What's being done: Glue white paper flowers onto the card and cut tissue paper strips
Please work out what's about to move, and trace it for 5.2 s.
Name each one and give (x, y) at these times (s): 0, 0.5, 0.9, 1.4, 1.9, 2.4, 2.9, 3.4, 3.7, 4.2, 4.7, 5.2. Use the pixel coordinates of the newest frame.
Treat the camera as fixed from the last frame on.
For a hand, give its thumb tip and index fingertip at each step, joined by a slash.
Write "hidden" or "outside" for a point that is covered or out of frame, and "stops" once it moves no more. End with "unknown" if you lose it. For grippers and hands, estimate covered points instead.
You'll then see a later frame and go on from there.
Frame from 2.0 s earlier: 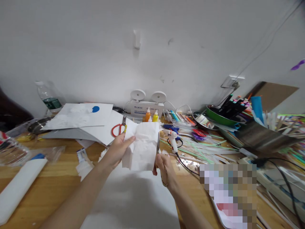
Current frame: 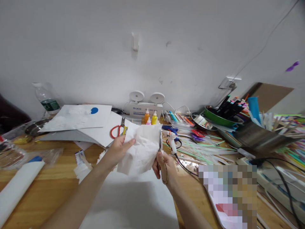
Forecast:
white tissue paper sheet: (141, 148) (140, 148) (139, 151) (139, 152) (138, 151) (137, 151) (135, 150) (124, 131) (127, 134) (129, 135) (127, 134) (126, 134)
gold-handled metal scissors: (161, 155) (160, 154) (161, 155) (161, 154) (160, 154) (160, 153) (159, 152) (148, 163) (146, 167) (149, 162) stops
left hand: (136, 138)/(137, 139) (135, 138)/(136, 139) (137, 140)/(138, 141) (137, 142)/(138, 144) (136, 142)/(136, 145) (135, 142)/(135, 144) (134, 138)/(135, 140) (115, 126)/(116, 123) (119, 127)/(120, 124) (121, 128)/(122, 123) (119, 128)/(119, 122) (119, 127)/(119, 122)
right hand: (159, 151)/(158, 174) (158, 151)/(159, 173) (159, 152)/(157, 172) (159, 150)/(158, 172) (157, 149)/(159, 174) (156, 150)/(156, 168) (158, 148)/(152, 163) (146, 164)/(137, 169) (144, 167)/(134, 172) (148, 162)/(138, 173) (146, 163)/(145, 184) (144, 163)/(139, 176)

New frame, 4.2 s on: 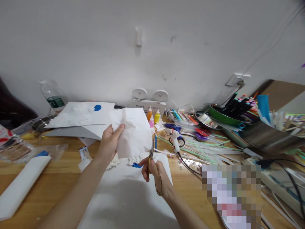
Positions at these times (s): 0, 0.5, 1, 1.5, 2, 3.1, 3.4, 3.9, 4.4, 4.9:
white tissue paper sheet: (132, 132) (130, 131) (129, 131) (136, 136) (136, 137) (136, 137) (139, 140) (140, 141) (140, 141) (140, 144)
gold-handled metal scissors: (152, 160) (151, 160) (150, 159) (153, 160) (155, 159) (155, 158) (157, 157) stops
left hand: (124, 125)/(125, 119) (122, 124)/(122, 119) (122, 124)/(122, 119) (129, 128)/(130, 124) (130, 128)/(130, 124) (131, 128)/(131, 125) (134, 130)/(136, 127) (135, 131)/(138, 128) (135, 131)/(137, 128) (138, 135)/(138, 134)
right hand: (151, 159)/(140, 170) (149, 160)/(148, 181) (146, 160)/(142, 172) (152, 158)/(142, 172) (153, 158)/(145, 173) (153, 156)/(144, 170) (156, 155)/(149, 173) (155, 155)/(153, 170) (154, 154)/(156, 179) (157, 154)/(156, 177)

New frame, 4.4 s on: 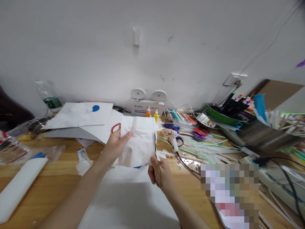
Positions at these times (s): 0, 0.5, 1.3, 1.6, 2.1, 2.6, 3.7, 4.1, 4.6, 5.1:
white tissue paper sheet: (138, 141) (138, 145) (138, 145) (139, 146) (139, 146) (140, 145) (138, 150) (136, 148) (122, 129) (127, 133)
gold-handled metal scissors: (156, 156) (156, 156) (157, 155) (159, 155) (159, 154) (159, 154) (159, 153) (159, 152) (146, 161) (147, 161)
left hand: (133, 131)/(135, 128) (136, 135)/(136, 134) (137, 136)/(137, 135) (138, 139)/(138, 137) (139, 140)/(138, 139) (139, 140)/(139, 138) (139, 143)/(137, 142) (136, 140)/(135, 140) (118, 124)/(116, 119) (123, 127)/(121, 124)
right hand: (152, 155)/(154, 180) (155, 154)/(154, 178) (153, 153)/(156, 174) (156, 152)/(154, 172) (156, 151)/(156, 173) (155, 151)/(157, 173) (158, 150)/(157, 175) (159, 150)/(150, 166) (144, 162)/(137, 172) (145, 160)/(138, 172)

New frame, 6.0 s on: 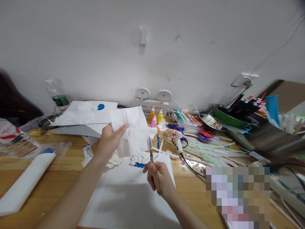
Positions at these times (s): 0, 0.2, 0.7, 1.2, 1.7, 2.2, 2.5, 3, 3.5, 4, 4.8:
white tissue paper sheet: (131, 131) (131, 131) (134, 133) (136, 136) (135, 135) (139, 139) (140, 141) (139, 140) (139, 140) (143, 144) (142, 144)
gold-handled metal scissors: (152, 161) (152, 161) (153, 161) (154, 160) (154, 159) (157, 159) (158, 159) (158, 159) (158, 158) (161, 157) (160, 157)
left hand: (128, 125)/(126, 122) (127, 125)/(125, 121) (130, 127)/(128, 123) (133, 128)/(132, 125) (134, 127)/(132, 124) (137, 131)/(136, 128) (139, 131)/(138, 129) (137, 131)/(136, 129) (138, 131)/(137, 129) (143, 136)/(141, 136) (142, 135)/(140, 134)
right hand: (148, 161)/(145, 173) (147, 161)/(145, 173) (150, 160)/(145, 174) (151, 159)/(146, 173) (149, 159)/(146, 172) (157, 158)/(147, 174) (157, 157)/(148, 171) (154, 157)/(150, 174) (155, 157)/(147, 171) (158, 156)/(155, 174) (156, 155)/(156, 175)

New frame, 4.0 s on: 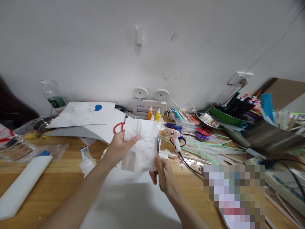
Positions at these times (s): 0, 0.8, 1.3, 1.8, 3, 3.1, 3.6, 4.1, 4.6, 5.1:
white tissue paper sheet: (140, 144) (140, 144) (142, 146) (141, 147) (141, 152) (141, 152) (141, 152) (126, 131) (130, 133) (129, 132)
gold-handled metal scissors: (158, 156) (158, 156) (160, 155) (159, 155) (161, 153) (161, 153) (161, 154) (152, 158) (148, 161) (149, 162)
left hand: (140, 136)/(139, 136) (139, 136)/(138, 134) (142, 140)/(142, 138) (142, 139)/(142, 138) (143, 144)/(142, 144) (144, 144)/(143, 145) (144, 144)/(142, 145) (123, 124)/(122, 120) (127, 126)/(125, 121) (127, 126)/(125, 121)
right hand: (156, 156)/(153, 173) (154, 155)/(154, 174) (158, 153)/(157, 174) (156, 154)/(156, 174) (158, 152)/(159, 178) (159, 152)/(159, 178) (158, 150)/(159, 172) (152, 158)/(142, 169) (147, 162)/(139, 174) (148, 162)/(141, 176)

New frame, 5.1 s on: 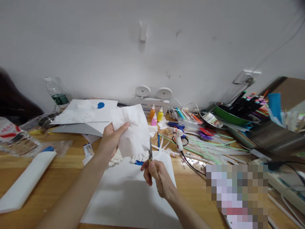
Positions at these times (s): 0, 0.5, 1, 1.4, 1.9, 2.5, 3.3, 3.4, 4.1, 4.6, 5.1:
white tissue paper sheet: (132, 130) (132, 130) (131, 129) (130, 129) (135, 134) (135, 134) (138, 138) (138, 138) (140, 139) (141, 140) (142, 144)
gold-handled metal scissors: (151, 160) (152, 159) (152, 158) (151, 159) (153, 159) (154, 158) (156, 158) (156, 158) (156, 157) (158, 156) (159, 156)
left hand: (130, 123)/(128, 119) (129, 124)/(128, 119) (128, 123)/(127, 119) (128, 123)/(126, 119) (134, 127)/(133, 123) (134, 126)/(133, 123) (138, 129)/(138, 127) (138, 129)/(137, 127) (139, 131)/(139, 128) (141, 133)/(141, 131) (143, 134)/(142, 135)
right hand: (151, 160)/(143, 173) (151, 159)/(146, 176) (149, 160)/(145, 173) (148, 160)/(145, 173) (152, 158)/(147, 175) (150, 158)/(146, 171) (154, 157)/(148, 171) (153, 156)/(148, 171) (154, 156)/(149, 171) (156, 154)/(152, 171) (156, 154)/(157, 174)

